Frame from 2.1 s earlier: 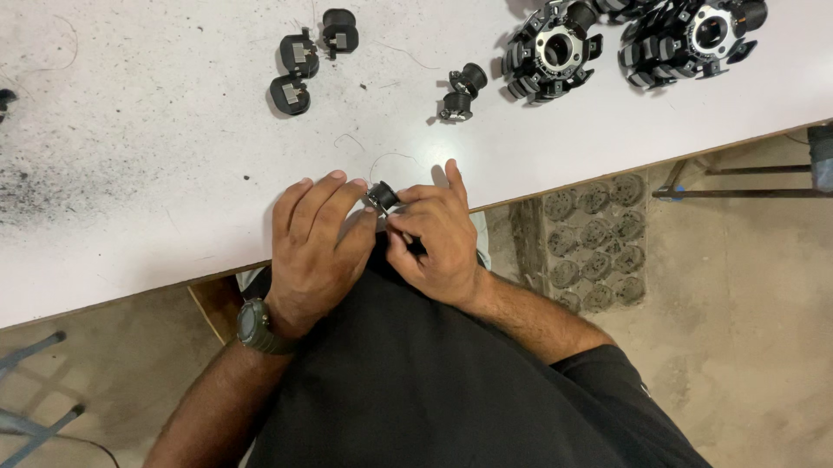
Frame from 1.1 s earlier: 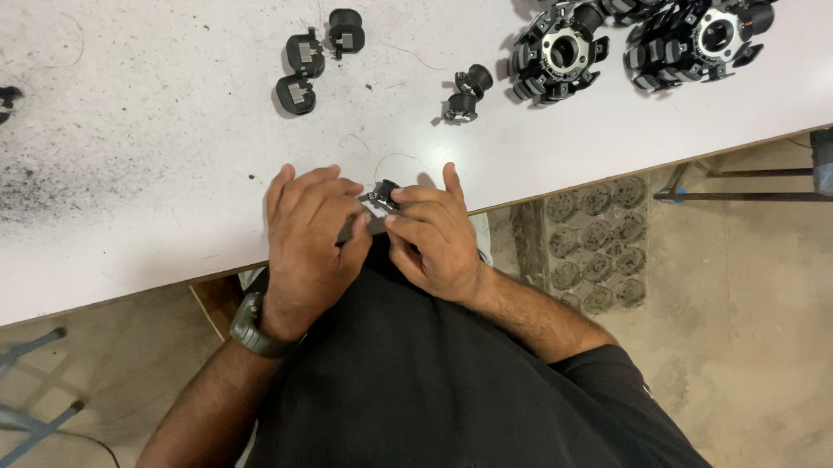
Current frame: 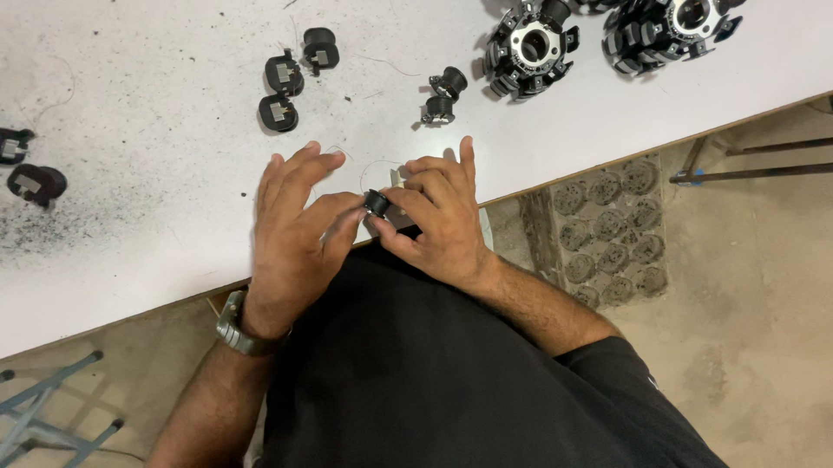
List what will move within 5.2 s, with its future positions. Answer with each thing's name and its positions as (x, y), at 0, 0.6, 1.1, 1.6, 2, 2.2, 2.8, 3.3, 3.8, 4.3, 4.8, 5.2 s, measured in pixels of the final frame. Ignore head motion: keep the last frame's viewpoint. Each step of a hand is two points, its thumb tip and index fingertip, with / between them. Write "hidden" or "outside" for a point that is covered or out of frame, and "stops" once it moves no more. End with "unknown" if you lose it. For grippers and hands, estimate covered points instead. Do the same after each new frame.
small black coil: (376, 203) (374, 207) (372, 204) (377, 206) (413, 135) (425, 123) stops
small black coil: (277, 113) (277, 113) (277, 113) (277, 113) (277, 113) (280, 113) (358, 203) (347, 208) (344, 211) stops
small blade with taped handle: (396, 177) (390, 179) (400, 206) (400, 242) (427, 161) (397, 189) (377, 175) (385, 202) (370, 239) (362, 233) (358, 231) (354, 232)
left hand: (358, 219)/(353, 197) (357, 213)/(357, 203) (354, 213)/(345, 211) (361, 217)/(352, 219) (301, 149)/(257, 119) (306, 124)/(265, 102) (330, 221)/(344, 187) (340, 217)/(337, 222) (332, 231)/(330, 233) (333, 227)/(328, 233) (333, 235)/(332, 230) (333, 233)/(332, 226)
right hand: (375, 223)/(387, 195) (372, 227)/(382, 197) (393, 229)/(391, 221) (387, 233)/(389, 227) (426, 185)/(421, 174) (400, 213)/(384, 205) (362, 223)/(372, 193) (396, 226)/(378, 216) (367, 242)/(362, 232) (366, 241)/(362, 235) stops

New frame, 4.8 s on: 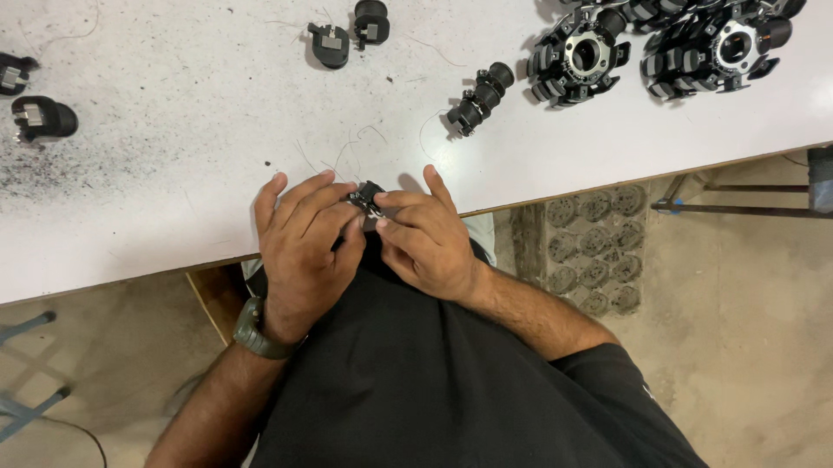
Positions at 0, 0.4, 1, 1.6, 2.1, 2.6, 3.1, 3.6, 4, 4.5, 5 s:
small blade with taped handle: (379, 217) (376, 218) (372, 214) (392, 162) (393, 166) (390, 165) (391, 162) (405, 173) (396, 166) (388, 175) (397, 169)
left hand: (352, 218)/(354, 213) (352, 216)/(354, 209) (349, 215)/(351, 210) (348, 176)/(344, 168) (348, 200)/(347, 192) (353, 202)/(346, 204) (346, 202)/(343, 198) (348, 209)/(345, 200) (349, 204)/(342, 195) (362, 208)/(355, 200) (346, 209)/(341, 201)
right hand: (385, 230)/(382, 227) (381, 226)/(382, 223) (379, 222)/(377, 221) (369, 216)/(384, 178) (367, 214)/(386, 183) (367, 211)/(383, 182) (371, 214)/(382, 180) (416, 199)/(389, 182) (374, 213)/(385, 179) (374, 223)/(379, 190) (382, 220)/(387, 185)

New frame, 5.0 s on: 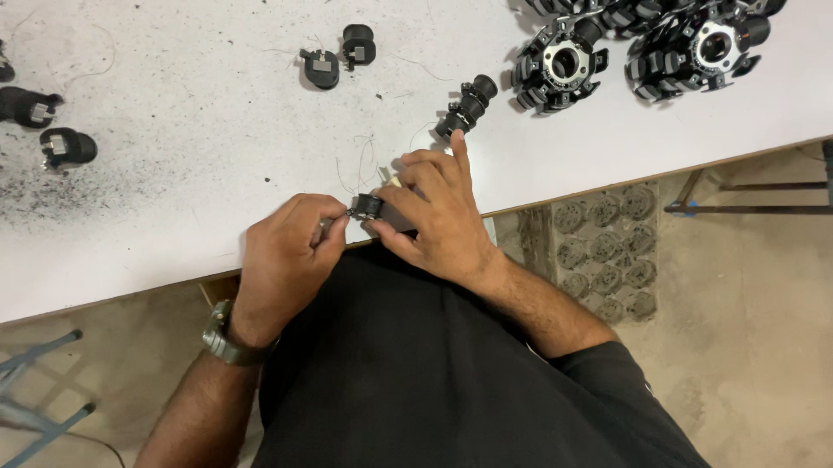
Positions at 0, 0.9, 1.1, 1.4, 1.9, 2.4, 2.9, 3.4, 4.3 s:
small black coil: (366, 207) (379, 207) (379, 208) (428, 135) (419, 99) stops
small black coil: (320, 69) (320, 69) (320, 69) (320, 69) (345, 169) (368, 208) (362, 209) stops
small blade with taped handle: (391, 179) (389, 221) (386, 219) (443, 161) (394, 170) (388, 184) (390, 236) (390, 241) (379, 232)
left hand: (342, 219)/(337, 212) (366, 223)/(356, 225) (370, 224)/(358, 227) (335, 139)/(301, 132) (360, 183)/(334, 157) (352, 223)/(356, 199) (346, 227)/(340, 218) (348, 225)/(347, 228) (351, 228)/(350, 222)
right hand: (378, 229)/(381, 195) (388, 234)/(388, 227) (388, 233)/(386, 230) (437, 181)/(436, 169) (374, 225)/(383, 185) (367, 226)/(382, 199) (384, 243)/(389, 227) (378, 236)/(374, 227) (382, 235)/(380, 236)

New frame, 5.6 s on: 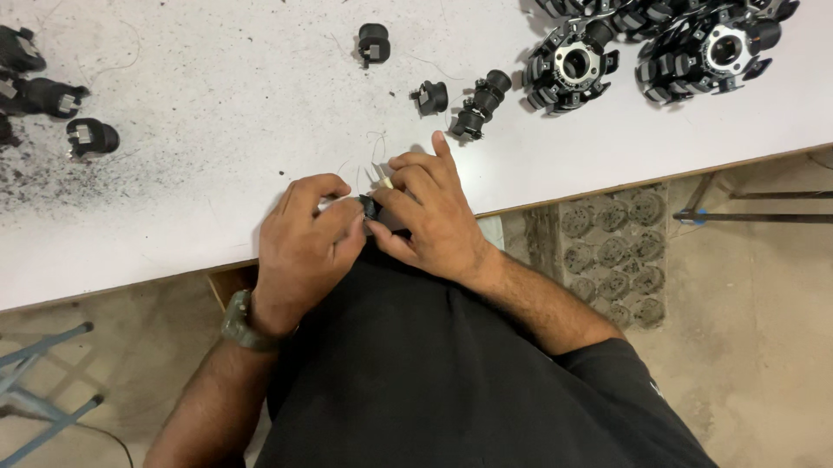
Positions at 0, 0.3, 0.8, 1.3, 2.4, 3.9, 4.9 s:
small black coil: (368, 207) (368, 205) (376, 207) (380, 209) (444, 122) stops
small black coil: (374, 43) (374, 43) (374, 43) (374, 43) (369, 78) (374, 206) (372, 207)
small blade with taped handle: (383, 177) (387, 175) (401, 238) (405, 245) hidden (399, 239) (385, 228)
left hand: (355, 216)/(354, 208) (340, 212)/(338, 210) (361, 218)/(354, 220) (362, 220)/(357, 223) (364, 85)/(376, 55) (365, 224)/(363, 228) (362, 224)/(360, 217)
right hand: (372, 227)/(374, 194) (375, 226)/(379, 195) (390, 235)/(389, 226) (391, 240)/(392, 232) (440, 164)/(422, 147) (385, 234)/(384, 226) (388, 233)/(384, 233)

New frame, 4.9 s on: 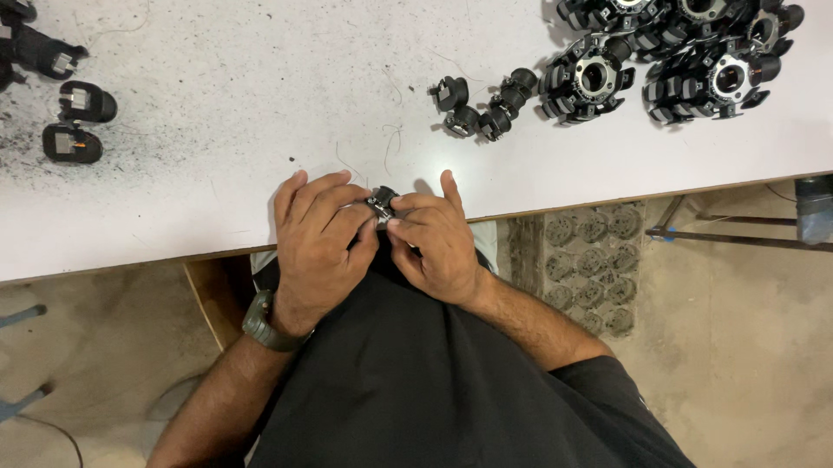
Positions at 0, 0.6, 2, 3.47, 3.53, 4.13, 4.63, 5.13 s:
small black coil: (383, 202) (378, 198) (376, 206) (420, 157) (420, 157) hidden hidden hidden
small blade with taped handle: (393, 224) (384, 216) (397, 180) (446, 187) (476, 176) (546, 143) (527, 136) outside
left hand: (370, 218)/(369, 210) (360, 217)/(359, 207) (354, 210)/(352, 208) (379, 202)/(362, 154) (397, 203)/(379, 134) (542, 3)/outside (444, 141)/(444, 67) (12, 169)/outside
right hand: (395, 229)/(393, 229) (389, 222)/(385, 219) (378, 222)/(384, 192) (448, 196)/(466, 176) (473, 186)/(494, 166) (544, 158)/(567, 138) (527, 148)/(528, 149) (301, 5)/outside

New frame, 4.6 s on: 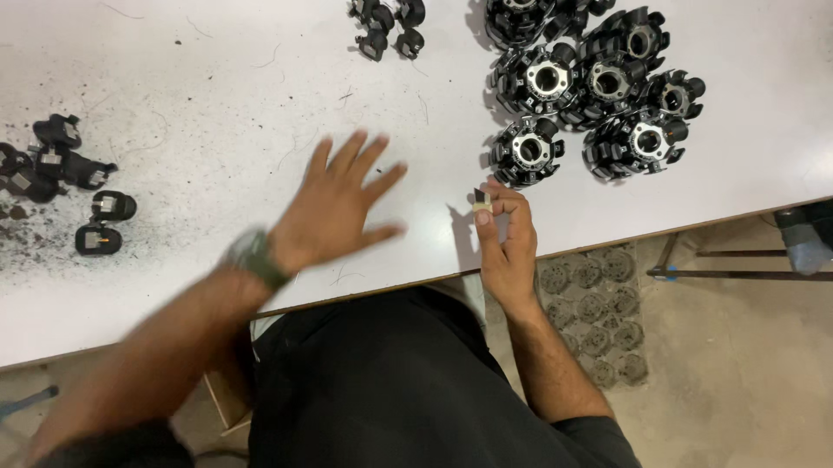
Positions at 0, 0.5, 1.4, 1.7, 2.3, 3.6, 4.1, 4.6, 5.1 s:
small blade with taped handle: (482, 202) (286, 107) (432, 215) (428, 219) (387, 240) (383, 292) (373, 289) (369, 280) (388, 263)
small black coil: (98, 241) (98, 241) (98, 241) (320, 232) (361, 257) stops
bunch of small black coils: (59, 166) (59, 166) (317, 147) (327, 154) stops
left hand: (407, 212)/(404, 153) (49, 265)/outside (329, 161)/(321, 122) (325, 249)/(324, 208) (353, 282)/(364, 262) (356, 276)/(354, 275) (349, 276)/(347, 271) (349, 277)/(348, 273) (345, 281)/(334, 256)
right hand: (482, 212)/(485, 212) (284, 119)/(289, 106) (434, 226)/(440, 223) (428, 241)/(425, 229) (371, 280)/(379, 254) (374, 290)/(374, 280) (374, 293)/(374, 289) (372, 287)/(369, 286) (387, 283)/(376, 271)

